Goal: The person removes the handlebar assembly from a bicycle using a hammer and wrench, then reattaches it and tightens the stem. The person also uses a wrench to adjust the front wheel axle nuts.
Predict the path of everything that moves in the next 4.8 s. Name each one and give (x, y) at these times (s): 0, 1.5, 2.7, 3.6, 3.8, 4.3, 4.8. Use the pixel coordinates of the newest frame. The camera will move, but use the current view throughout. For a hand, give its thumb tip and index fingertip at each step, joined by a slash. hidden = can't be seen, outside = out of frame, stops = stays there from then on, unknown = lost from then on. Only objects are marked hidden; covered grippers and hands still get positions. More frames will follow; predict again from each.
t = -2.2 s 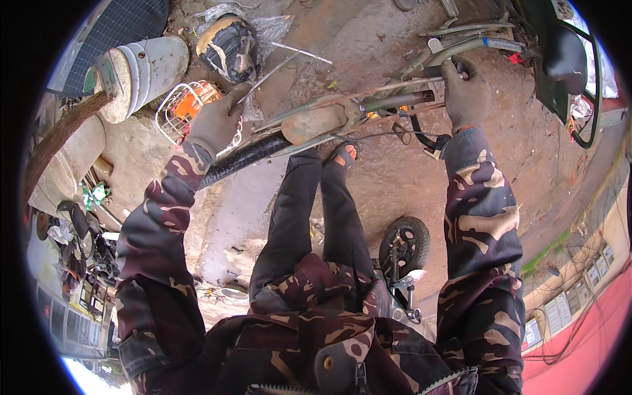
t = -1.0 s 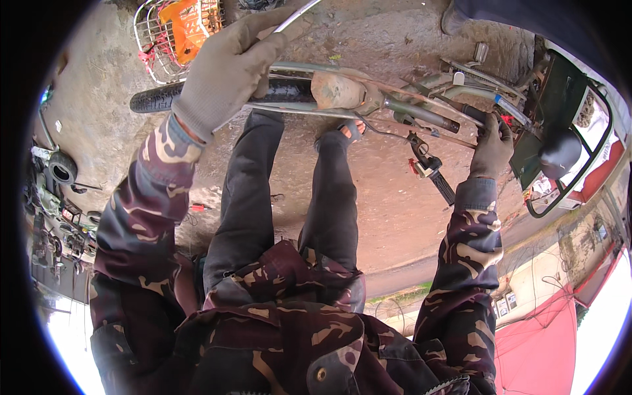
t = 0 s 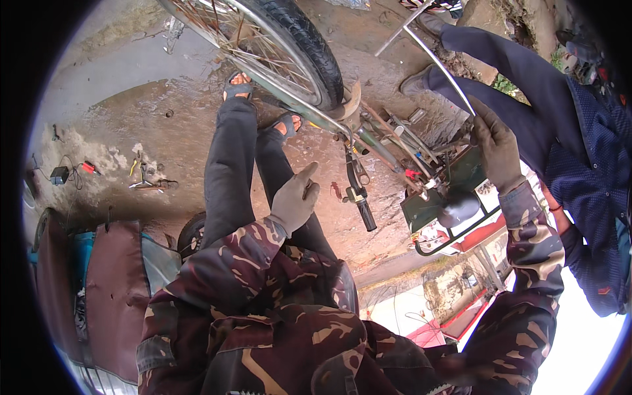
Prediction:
metal T-handle socket wrench: (442, 68) (285, 152) (330, 163) (332, 168) (333, 165) (330, 165) (328, 168)
bicycle front wheel with green fork: (262, 57) (262, 57) (253, 51) (272, 58) (278, 56) (299, 61) (317, 60)
left hand: (317, 188)/(314, 168) (325, 174)/(356, 161) (341, 139)/(346, 135) (333, 138)/(349, 140) (335, 137)/(354, 139) (323, 133)/(340, 137) (325, 131)/(320, 148)
right hand: (474, 125)/(465, 107) (354, 221)/(345, 194) (364, 137)/(356, 130) (387, 145)/(374, 143) (413, 159)/(409, 162) (426, 176)/(418, 175) (430, 184)/(417, 181)

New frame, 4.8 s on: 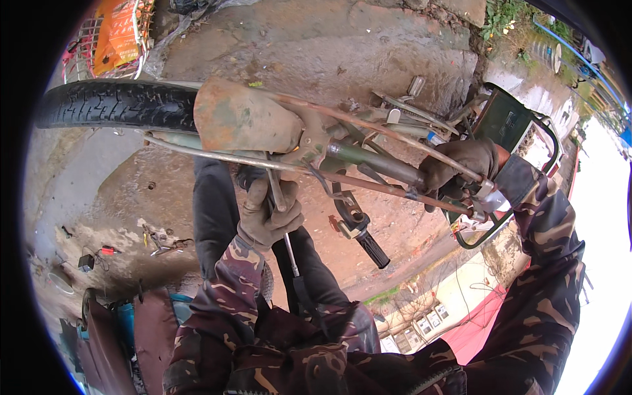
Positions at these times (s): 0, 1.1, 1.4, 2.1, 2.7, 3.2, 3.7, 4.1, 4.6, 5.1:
metal T-handle socket wrench: (283, 225) (287, 184) (283, 175) (276, 160) (256, 180) (113, 259) (141, 294) (99, 313) hidden hidden
bicycle front wheel with green fork: (173, 117) (173, 95) (173, 82) (181, 71) (173, 67) (173, 67) (173, 67) (173, 67) hidden hidden
small metal bearing ring: (422, 182) (456, 65) (461, 70) (461, 83) hidden hidden hidden hidden hidden hidden
left hand: (263, 178)/(265, 203) (261, 132)/(289, 133) (259, 122)/(285, 124) (258, 103)/(281, 112) (218, 133)/(245, 127) (127, 253)/(128, 246) (150, 290)/(149, 289) (118, 302)/(120, 299) unknown
right hand: (443, 194)/(425, 192) (471, 79)/(447, 63) (476, 87)/(452, 67) (478, 88)/(463, 87) (449, 169)/(440, 144) (371, 273)/(356, 255) (222, 329)/(214, 302) unknown

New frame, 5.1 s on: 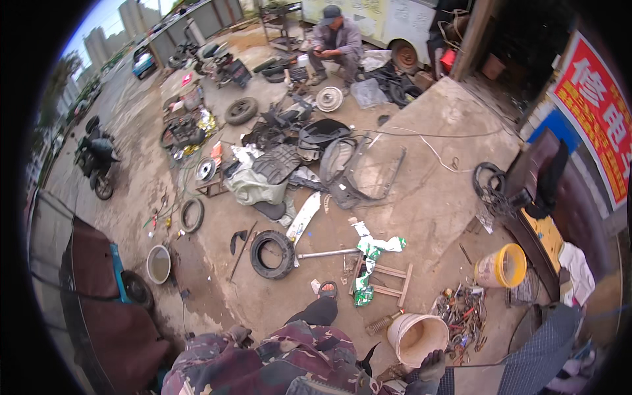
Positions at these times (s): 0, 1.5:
left hand: (254, 332)/(255, 336) (393, 131)/(391, 136)
right hand: (445, 351)/(440, 349) (529, 174)/(524, 177)

